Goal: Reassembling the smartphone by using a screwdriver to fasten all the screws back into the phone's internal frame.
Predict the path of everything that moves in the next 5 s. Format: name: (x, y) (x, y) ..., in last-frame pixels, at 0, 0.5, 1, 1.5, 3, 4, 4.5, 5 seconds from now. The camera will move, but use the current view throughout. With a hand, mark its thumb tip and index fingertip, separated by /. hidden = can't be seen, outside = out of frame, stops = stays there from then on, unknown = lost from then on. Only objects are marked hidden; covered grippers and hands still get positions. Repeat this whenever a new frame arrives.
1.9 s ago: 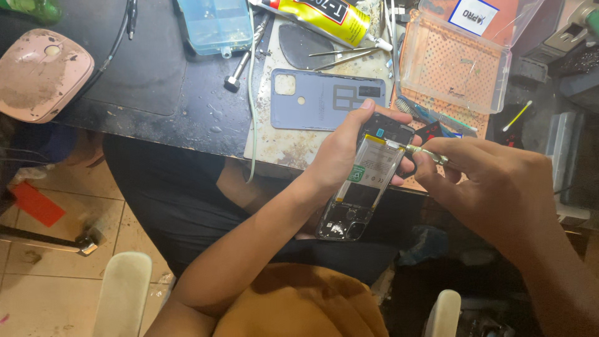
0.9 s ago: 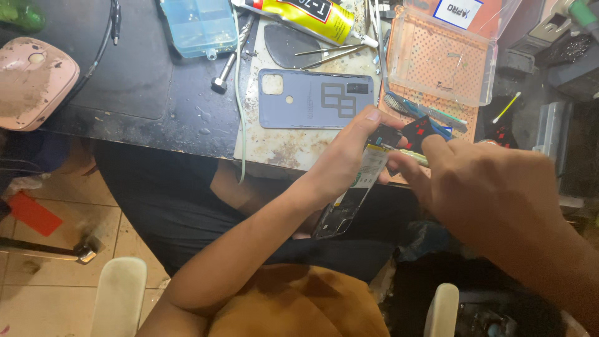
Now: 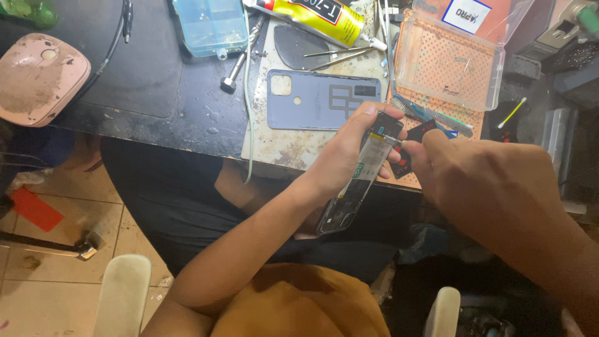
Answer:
gold precision screwdriver: (404, 146) (403, 143) (421, 152) (436, 142) (423, 138) (424, 133) stops
right hand: (415, 149)/(443, 160) (412, 146)/(448, 167) (410, 151)/(440, 165) (424, 138)/(429, 137) (414, 135)/(415, 132) (408, 134)/(457, 150) (401, 151)/(453, 126) (400, 138)/(449, 120)

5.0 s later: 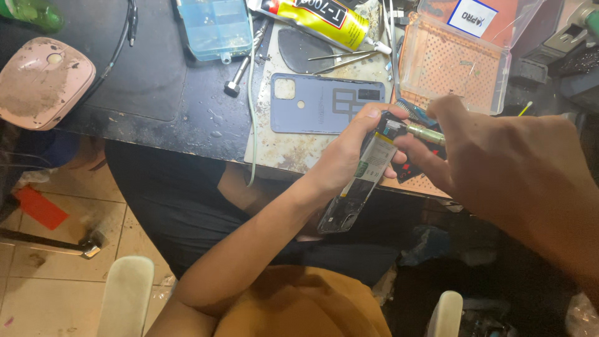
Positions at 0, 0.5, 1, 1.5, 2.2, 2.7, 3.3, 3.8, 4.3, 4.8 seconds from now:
black smartphone with exposed battery: (364, 174) (363, 173) (364, 173) (371, 179) (370, 184) (370, 181) (368, 180) (368, 178) (365, 178) (372, 187)
gold precision screwdriver: (431, 136) (430, 138) (426, 143) (420, 143) (411, 147) (427, 149) (423, 147) (425, 147) (427, 151) (442, 160)
left hand: (376, 111)/(405, 118) (374, 110)/(406, 117) (375, 109)/(407, 117) (387, 114)/(410, 120) (390, 119)/(410, 127) (387, 115)/(410, 125) (385, 114)/(410, 123) (383, 112)/(407, 120) (369, 105)/(399, 117) (359, 99)/(410, 125)
right hand: (406, 143)/(456, 125) (415, 148)/(442, 129) (418, 139)/(415, 138) (431, 147)/(437, 148) (408, 155)/(443, 159) (415, 155)/(458, 160) (417, 155)/(453, 149) (409, 151)/(450, 158) (406, 147)/(423, 149) (422, 155)/(434, 147)

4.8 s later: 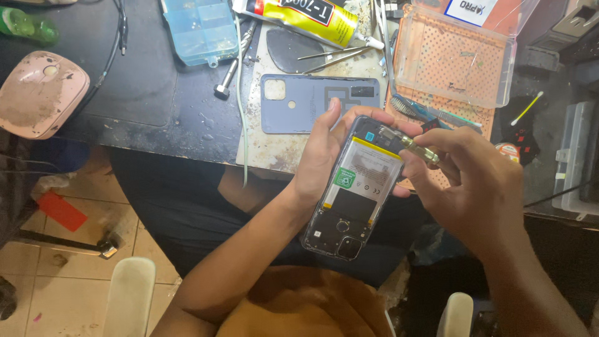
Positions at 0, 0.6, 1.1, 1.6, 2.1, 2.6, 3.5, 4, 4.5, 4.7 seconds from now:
black smartphone with exposed battery: (357, 187) (364, 187) (369, 195) (369, 204) (363, 204) (361, 204) (358, 206) (364, 211) (364, 211) (371, 212)
gold precision screwdriver: (432, 157) (437, 150) (437, 160) (442, 149) (428, 144) (400, 134) (406, 148) (402, 158) (479, 149) (448, 161)
left hand: (341, 98)/(393, 122) (379, 122)/(388, 118) (395, 134)/(393, 140) (389, 138)/(388, 142) (388, 135)/(386, 141) (395, 147)/(398, 144) (392, 151)/(386, 147) (388, 147)/(390, 153) (378, 137)/(380, 142) (388, 146)/(387, 149)
right hand: (412, 152)/(423, 144) (426, 148)/(431, 143) (420, 158)/(430, 150) (424, 156)/(433, 141) (417, 148)/(421, 139) (411, 130)/(407, 141) (401, 151)/(394, 144) (414, 154)/(398, 151) (459, 146)/(479, 176) (441, 167)/(458, 154)

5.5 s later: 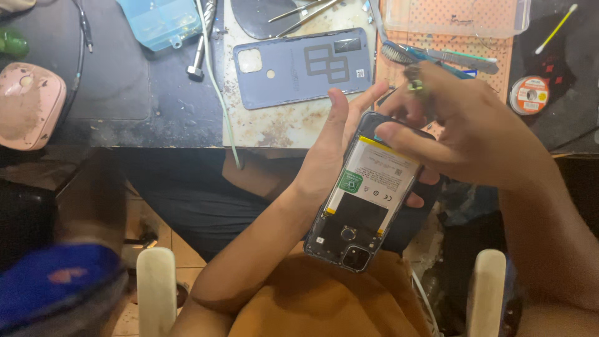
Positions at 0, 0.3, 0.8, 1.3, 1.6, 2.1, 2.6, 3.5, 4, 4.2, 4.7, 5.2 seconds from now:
black smartphone with exposed battery: (367, 193) (377, 157) (314, 117) (314, 134) (312, 134) (346, 86) (346, 97) (333, 107) stops
gold precision screwdriver: (416, 84) (493, 61) (419, 144) (403, 125) (392, 123) (399, 122) (416, 69) (390, 57) (395, 58) (407, 71) (409, 75) outside
left hand: (333, 90)/(392, 83) (276, 76)/(372, 111) (233, 100)/(278, 26) (243, 100)/(303, 42) (248, 103)/(309, 46) (328, 107)/(363, 62) (311, 13)/outside (285, 42)/(334, 13) (284, 44)/(332, 13) (285, 44)/(332, 12) (282, 40)/(331, 11) (283, 40)/(336, 12)
right hand: (382, 130)/(390, 115) (428, 100)/(438, 87) (382, 159)/(399, 162) (399, 125)/(404, 117) (391, 122)/(393, 119) (393, 123)/(433, 147) (395, 80)/(432, 58) (392, 41)/(406, 20) (412, 58)/(399, 36) (426, 72)/(401, 40) (414, 93)/(415, 66) outside

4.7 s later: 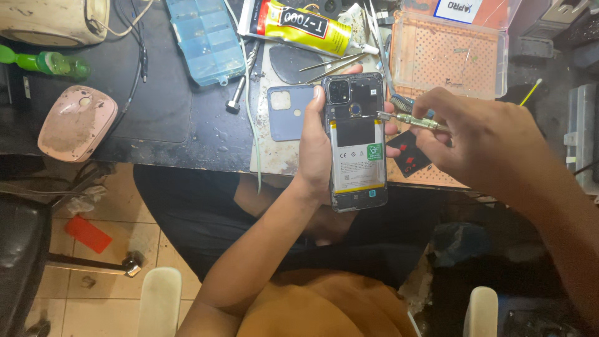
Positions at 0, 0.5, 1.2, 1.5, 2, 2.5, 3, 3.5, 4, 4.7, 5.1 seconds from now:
gold precision screwdriver: (421, 122) (504, 45) (478, 53) (467, 62) (475, 59) (476, 54) (405, 114) (377, 122) (384, 132) (382, 125) (402, 128)
left hand: (321, 86)/(363, 68) (322, 86)/(366, 69) (323, 86)/(368, 69) (323, 86)/(368, 68) (321, 86)/(366, 69) (316, 86)/(363, 69) (320, 88)/(362, 70) (325, 91)/(365, 70) (336, 103)/(372, 81) (334, 98)/(368, 75) (328, 98)/(363, 77)
right hand: (425, 137)/(427, 115) (482, 44)/(496, 34) (466, 57)/(463, 48) (453, 65)/(451, 62) (462, 66)/(459, 57) (461, 52)/(466, 50) (411, 132)/(387, 107) (403, 136)/(382, 116) (395, 127)/(442, 152) (395, 125)/(437, 141) (386, 136)/(430, 128)

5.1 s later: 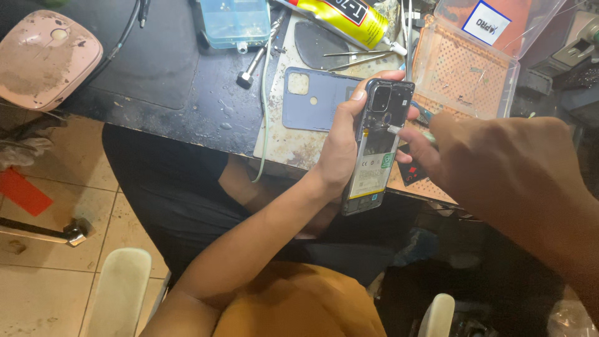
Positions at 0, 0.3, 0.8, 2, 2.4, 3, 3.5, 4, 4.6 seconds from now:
gold precision screwdriver: (427, 137) (414, 133) (429, 138) (410, 135) (395, 130) (408, 132) (413, 134) (415, 137) (397, 127)
right hand: (408, 142)/(456, 143) (417, 137)/(457, 162) (424, 144)/(435, 131) (428, 135)/(421, 127) (426, 135)/(428, 143) (401, 143)/(434, 122) (401, 141)/(445, 132) (402, 145)/(439, 132) (408, 124)/(416, 129)

